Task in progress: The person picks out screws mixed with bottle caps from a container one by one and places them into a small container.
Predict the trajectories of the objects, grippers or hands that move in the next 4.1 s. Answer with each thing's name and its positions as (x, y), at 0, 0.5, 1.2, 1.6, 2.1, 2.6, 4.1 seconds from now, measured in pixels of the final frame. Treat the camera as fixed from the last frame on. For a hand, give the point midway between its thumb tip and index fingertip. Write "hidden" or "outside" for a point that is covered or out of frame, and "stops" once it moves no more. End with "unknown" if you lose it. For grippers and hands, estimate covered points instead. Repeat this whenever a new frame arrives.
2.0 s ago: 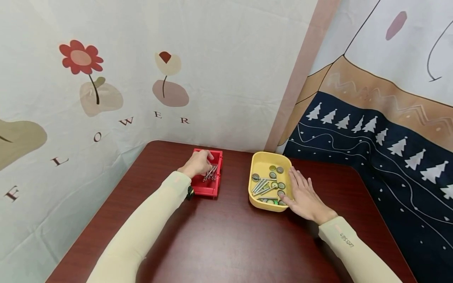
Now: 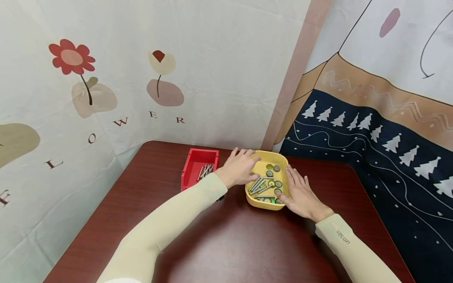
left hand: (254, 168) (267, 172) (270, 178) (262, 178) (263, 181) (257, 182) (257, 177)

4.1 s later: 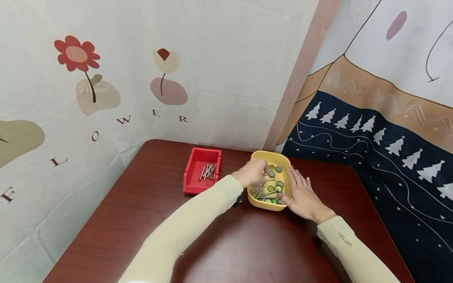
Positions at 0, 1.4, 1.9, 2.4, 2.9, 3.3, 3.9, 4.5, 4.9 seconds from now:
silver screw: (265, 180) (237, 164) (232, 163) (227, 164) (223, 162) (218, 163) (213, 163) (210, 167) (207, 171)
left hand: (260, 177) (236, 166) (230, 166) (224, 166) (219, 165) (216, 165) (209, 164) (204, 167) (203, 168)

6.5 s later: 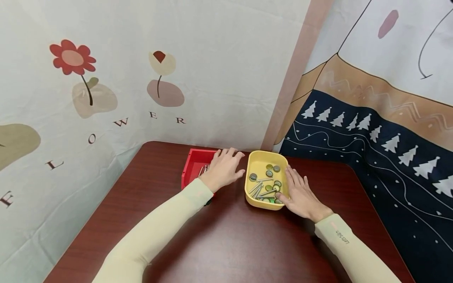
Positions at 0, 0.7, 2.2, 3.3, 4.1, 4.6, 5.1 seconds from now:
silver screw: hidden hidden hidden hidden (262, 178) (256, 177) (249, 178)
left hand: (237, 163) (256, 172) (261, 186) (260, 182) (262, 178) (259, 172) (252, 172)

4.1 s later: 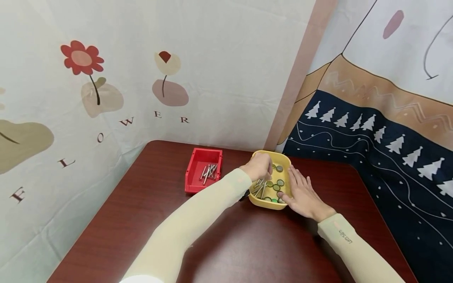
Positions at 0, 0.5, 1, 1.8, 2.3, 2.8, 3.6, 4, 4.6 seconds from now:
silver screw: (265, 178) (259, 177) (252, 178) (236, 175) (228, 172) (220, 170) (209, 169) (207, 174) (207, 177)
left hand: (265, 177) (262, 171) (255, 171) (239, 167) (231, 163) (223, 160) (209, 159) (204, 162) (200, 161)

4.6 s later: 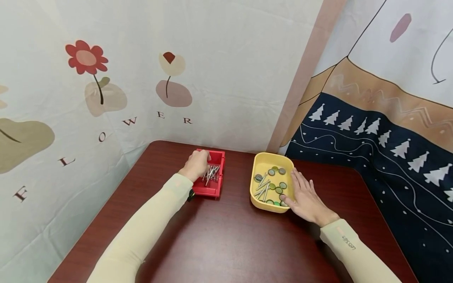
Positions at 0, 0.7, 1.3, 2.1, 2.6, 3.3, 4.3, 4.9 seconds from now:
left hand: (203, 162) (209, 161) (234, 164) (259, 177) (267, 183) (265, 190) (264, 183) (264, 182)

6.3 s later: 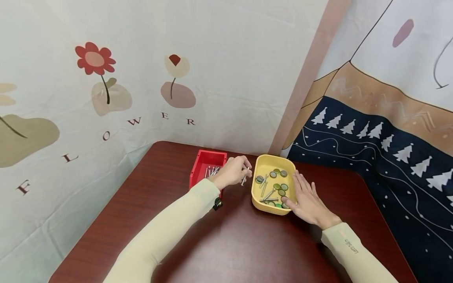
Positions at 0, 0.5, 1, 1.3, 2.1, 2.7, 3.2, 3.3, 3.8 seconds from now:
silver screw: (244, 179) (231, 176) (225, 173) (219, 171) (213, 170) (213, 175) (213, 175) (213, 175) hidden
left hand: (244, 170) (232, 168) (226, 165) (219, 162) (210, 162) (206, 162) (205, 163) (206, 163) (218, 159)

